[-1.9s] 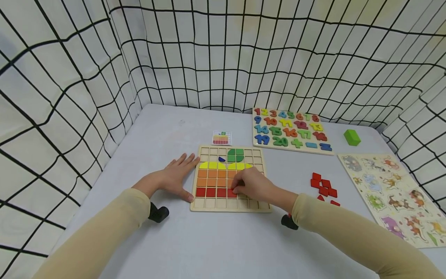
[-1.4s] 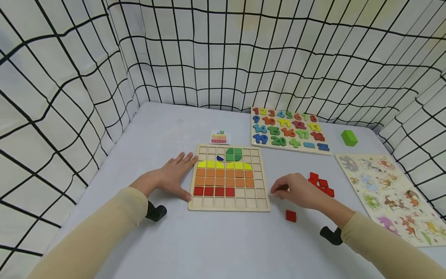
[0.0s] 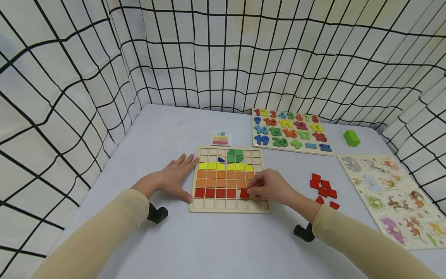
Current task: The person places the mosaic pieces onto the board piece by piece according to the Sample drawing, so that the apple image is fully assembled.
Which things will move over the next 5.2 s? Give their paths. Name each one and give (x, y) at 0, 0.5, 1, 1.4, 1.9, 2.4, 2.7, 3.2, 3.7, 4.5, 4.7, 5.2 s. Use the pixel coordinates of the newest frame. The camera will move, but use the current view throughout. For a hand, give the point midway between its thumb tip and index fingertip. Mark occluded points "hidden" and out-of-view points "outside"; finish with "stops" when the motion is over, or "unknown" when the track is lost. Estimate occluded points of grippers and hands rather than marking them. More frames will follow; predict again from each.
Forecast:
red square tile: (316, 177) (316, 177) (316, 177) (316, 177) (316, 177) (316, 177) (292, 177) (254, 192) stops
right hand: (238, 190) (234, 191) (244, 186) (300, 179) (307, 178) (305, 176) (285, 175) (248, 189) (245, 191) (301, 177) (315, 179) (307, 200)

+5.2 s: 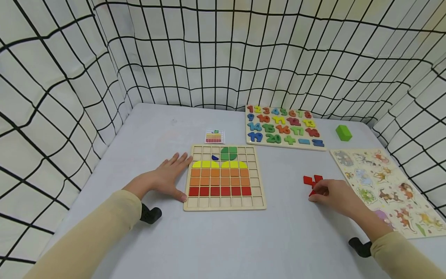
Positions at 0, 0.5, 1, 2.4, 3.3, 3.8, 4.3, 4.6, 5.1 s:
red quarter-circle tile: (313, 195) (306, 192) (266, 186) (197, 200) (192, 201) stops
red square tile: (308, 181) (308, 181) (308, 181) (308, 181) (308, 181) (308, 181) (308, 181) (308, 180) (291, 177)
right hand: (301, 196) (293, 194) (254, 180) (189, 198) (185, 204) (213, 189) (293, 172) (297, 180) (282, 178)

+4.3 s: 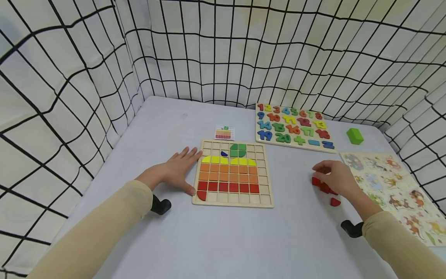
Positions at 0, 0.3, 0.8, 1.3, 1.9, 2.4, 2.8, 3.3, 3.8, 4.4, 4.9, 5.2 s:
red square tile: (316, 181) (316, 182) (299, 178) (237, 185) (212, 197) stops
red square tile: (327, 181) (327, 181) (327, 181) (327, 181) (327, 181) (327, 181) (327, 181) (327, 181) (328, 181) (325, 182) (324, 180) (291, 174)
right hand: (302, 173) (305, 181) (290, 178) (231, 182) (204, 192) (202, 194) (225, 184) (307, 173) (316, 179) (314, 180) (313, 180) (283, 174)

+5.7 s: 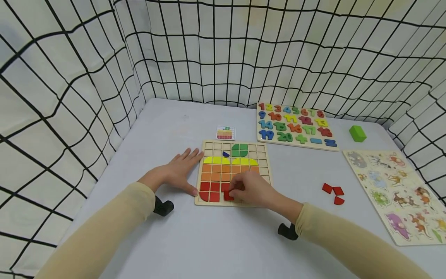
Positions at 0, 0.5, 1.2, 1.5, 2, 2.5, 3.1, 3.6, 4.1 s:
red square tile: (327, 188) (327, 188) (328, 189) (328, 190) (315, 184) (248, 189) (236, 197) stops
right hand: (221, 193) (218, 195) (285, 177) (312, 185) (301, 185) (241, 187) (226, 196) (247, 186) (323, 185)

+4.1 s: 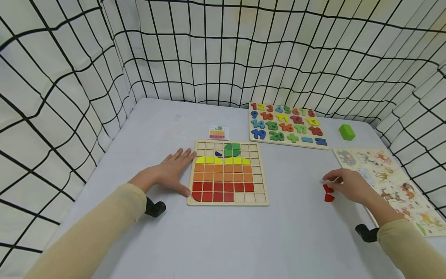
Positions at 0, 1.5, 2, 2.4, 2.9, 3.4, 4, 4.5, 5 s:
red square tile: (328, 188) (240, 197) stops
red quarter-circle tile: (329, 198) (329, 198) (329, 198) (329, 197) (328, 196) (295, 189) (251, 196) stops
right hand: (314, 183) (231, 194) (234, 193) (284, 180) (315, 197) (284, 188) (241, 195) (240, 196) (244, 197)

